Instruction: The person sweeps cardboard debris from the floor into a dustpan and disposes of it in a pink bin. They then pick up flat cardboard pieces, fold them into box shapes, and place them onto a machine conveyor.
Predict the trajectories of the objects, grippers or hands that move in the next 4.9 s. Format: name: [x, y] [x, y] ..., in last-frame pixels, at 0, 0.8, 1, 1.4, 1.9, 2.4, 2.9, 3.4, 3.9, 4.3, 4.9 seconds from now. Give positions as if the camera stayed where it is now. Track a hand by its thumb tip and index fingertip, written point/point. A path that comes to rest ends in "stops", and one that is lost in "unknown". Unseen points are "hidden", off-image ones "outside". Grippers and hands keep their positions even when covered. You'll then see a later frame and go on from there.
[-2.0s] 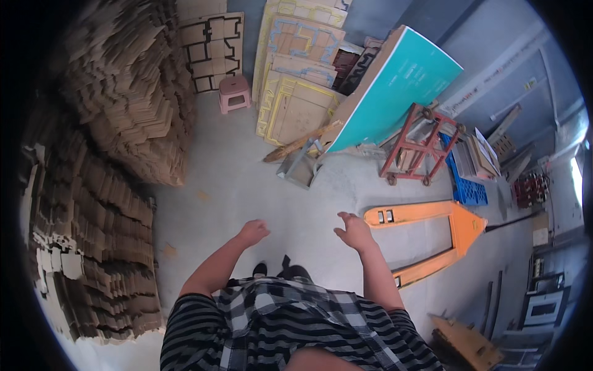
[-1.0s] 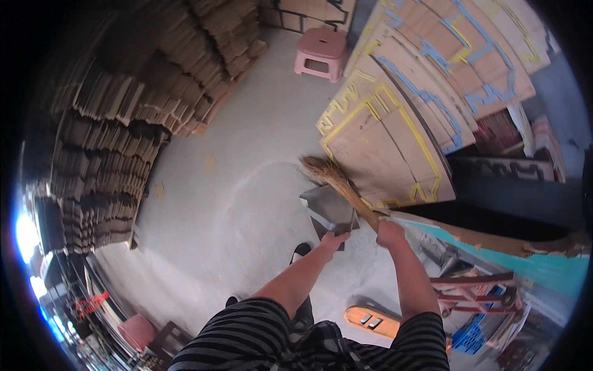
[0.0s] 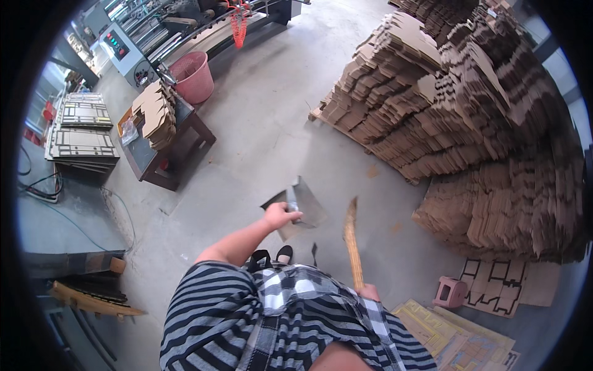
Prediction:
straw hand broom: [352, 243] [285, 136] [260, 134] [258, 127] [276, 78] [287, 67] [291, 46] [343, 30] [373, 31] [390, 40] [406, 56]
metal dustpan: [295, 208] [214, 149] [216, 150] [219, 141] [234, 98] [246, 70] [250, 59] [277, 33] [312, 14] [330, 14] [348, 24]
left hand: [300, 215]/[292, 215] [209, 174]/[208, 185] [207, 175]/[206, 184] [215, 171]/[214, 177] [227, 125]/[225, 130] [234, 93]/[231, 97] [238, 78]/[233, 82] [263, 47]/[259, 51] [296, 24]/[294, 26] [310, 19]/[308, 20] [329, 18]/[327, 17]
right hand: [354, 292]/[357, 291] [311, 160]/[311, 158] [292, 148]/[292, 147] [283, 126]/[283, 128] [299, 82]/[300, 83] [279, 83]/[282, 85] [292, 62]/[293, 65] [333, 40]/[334, 41] [363, 32]/[362, 34] [382, 40]/[382, 42] [396, 60]/[397, 62]

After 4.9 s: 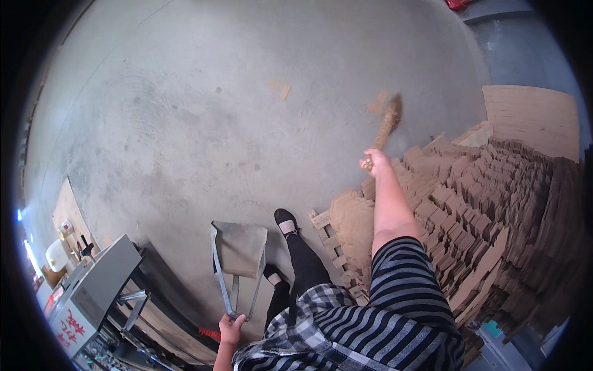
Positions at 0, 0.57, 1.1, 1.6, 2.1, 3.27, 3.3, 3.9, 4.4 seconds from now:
straw hand broom: [384, 133] [288, 193] [378, 154] [284, 219] [291, 139] [271, 258] [266, 267] [218, 299] [223, 319]
metal dustpan: [239, 255] [236, 254] [228, 263] [229, 268] [224, 266] [257, 333] [258, 333] [264, 338] [278, 340]
cardboard scraps: [378, 103] [250, 155] [239, 183] [239, 183] [239, 183] [239, 183] [239, 183] [214, 271] [221, 274]
left hand: [243, 316]/[241, 317] [242, 314]/[239, 315] [230, 313]/[231, 315] [233, 314]/[234, 316] [244, 320]/[242, 320] [278, 350]/[278, 350] [279, 350]/[279, 350] [289, 350]/[293, 348] [302, 347]/[305, 346]
right hand: [365, 151]/[368, 153] [314, 263]/[319, 242] [355, 177]/[359, 178] [303, 282]/[303, 264] [303, 193]/[306, 184] [284, 284]/[287, 279] [282, 294]/[284, 287] [257, 310]/[251, 301] [241, 319]/[240, 314]

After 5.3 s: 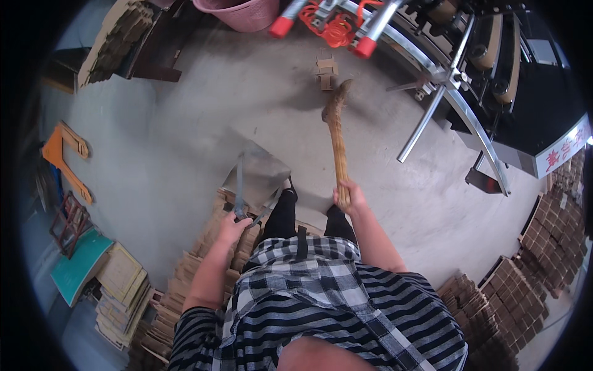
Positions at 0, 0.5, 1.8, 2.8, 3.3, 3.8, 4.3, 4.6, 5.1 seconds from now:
straw hand broom: [338, 144] [309, 128] [360, 96] [371, 15] [405, 107] [402, 101] [389, 101] [382, 102] hidden
metal dustpan: [255, 178] [229, 179] [203, 89] [228, 56] [232, 58] [243, 58] [245, 56] [245, 58] [238, 52]
left hand: [250, 221]/[245, 218] [231, 217]/[229, 217] [198, 115]/[195, 120] [212, 68]/[209, 71] [222, 49]/[220, 54] [225, 45]/[221, 53] [213, 52]/[209, 59] stops
right hand: [342, 179]/[340, 183] [304, 148]/[304, 151] [338, 128]/[350, 123] [400, 87]/[404, 74] [388, 161]/[402, 146] [374, 130]/[386, 130] [383, 83]/[385, 86] [369, 119]/[384, 111] [380, 65]/[388, 68]

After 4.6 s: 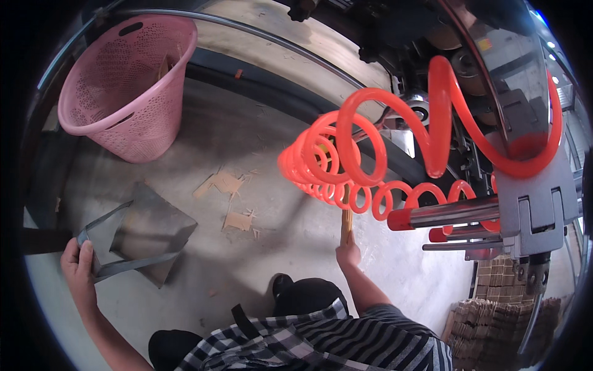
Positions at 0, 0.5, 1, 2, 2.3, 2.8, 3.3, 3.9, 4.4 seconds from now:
straw hand broom: [347, 221] hidden hidden [333, 193] [299, 184] [285, 213] [292, 66] [285, 52] [258, 57]
metal dustpan: [148, 236] [131, 235] [126, 233] [119, 242] [114, 247] [117, 266] [117, 252] [104, 211] [103, 227]
left hand: [86, 242]/[87, 256] [90, 245]/[89, 259] [90, 251]/[90, 266] [91, 246]/[94, 254] [96, 236]/[98, 247] [108, 231]/[106, 244] [120, 247]/[114, 249] [117, 257]/[105, 257] [112, 248]/[102, 252]
right hand: [340, 249]/[352, 230] [328, 172]/[335, 171] [308, 145]/[313, 142] [328, 222]/[330, 217] [333, 270]/[334, 250] [338, 339]/[334, 321] [267, 90]/[274, 93] [284, 61]/[288, 63] [273, 78]/[277, 75]

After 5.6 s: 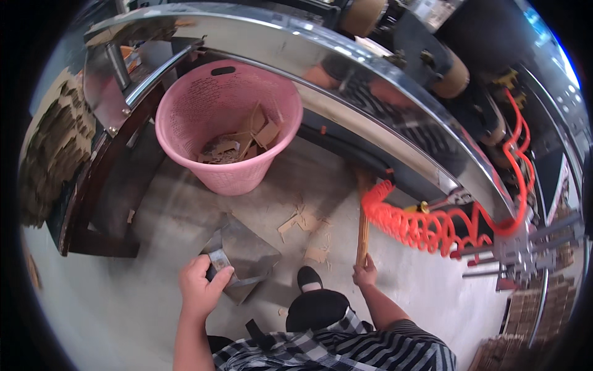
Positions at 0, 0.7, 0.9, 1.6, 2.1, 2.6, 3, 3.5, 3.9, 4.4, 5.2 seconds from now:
straw hand broom: [363, 225] [345, 200] [345, 213] [353, 236] [357, 230] [358, 251] [371, 256] [314, 319] [372, 301] [297, 361] [269, 329]
metal dustpan: [239, 258] [238, 260] [234, 271] [229, 286] [239, 298] [213, 331] [216, 332] [213, 330] [211, 328] [205, 329] [183, 349]
cardboard scraps: [309, 233] [309, 233] [309, 233] [309, 233] [309, 233] [302, 264] [293, 279] [268, 313] [251, 315] [229, 334] [199, 358]
left hand: [229, 270]/[215, 270] [241, 270]/[226, 267] [237, 273]/[225, 271] [239, 272]/[223, 271] [241, 278]/[228, 278] [233, 342]/[221, 341] [238, 345]/[228, 344] [247, 342]/[234, 345] [238, 347]/[232, 350] [243, 345]/[229, 347] [195, 356]/[195, 359]
right hand: [355, 267]/[367, 254] [366, 252]/[369, 230] [366, 275]/[370, 255] [393, 292]/[392, 269] [371, 286]/[375, 265] [423, 301]/[417, 279] [401, 307]/[398, 289] outside/[373, 347] [429, 361]/[424, 339] outside outside/[330, 354]

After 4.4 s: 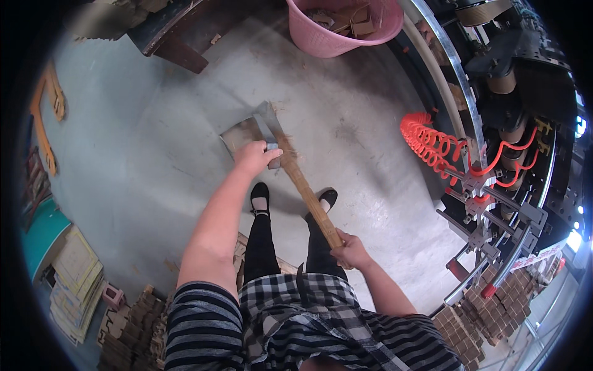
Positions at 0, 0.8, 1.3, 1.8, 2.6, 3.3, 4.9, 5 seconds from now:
straw hand broom: [304, 190] [297, 156] [309, 109] [284, 110] [258, 105] [253, 118] [309, 112] [307, 91]
metal dustpan: [256, 134] [227, 147] [215, 155] [206, 156] [208, 155] [211, 156] stops
cardboard scraps: [275, 142] [238, 157] [220, 163] [212, 162] stops
left hand: [280, 154]/[265, 155] [237, 154]/[231, 159] [212, 171]/[210, 175] [205, 173]/[203, 178] [207, 185]/[206, 188] [203, 182]/[202, 187] stops
right hand: [333, 253]/[334, 231] [328, 220]/[328, 197] [341, 164]/[341, 144] [315, 158]/[316, 150] [295, 141]/[279, 145] [284, 176]/[276, 167] [352, 171]/[349, 149] [327, 144]/[329, 124]

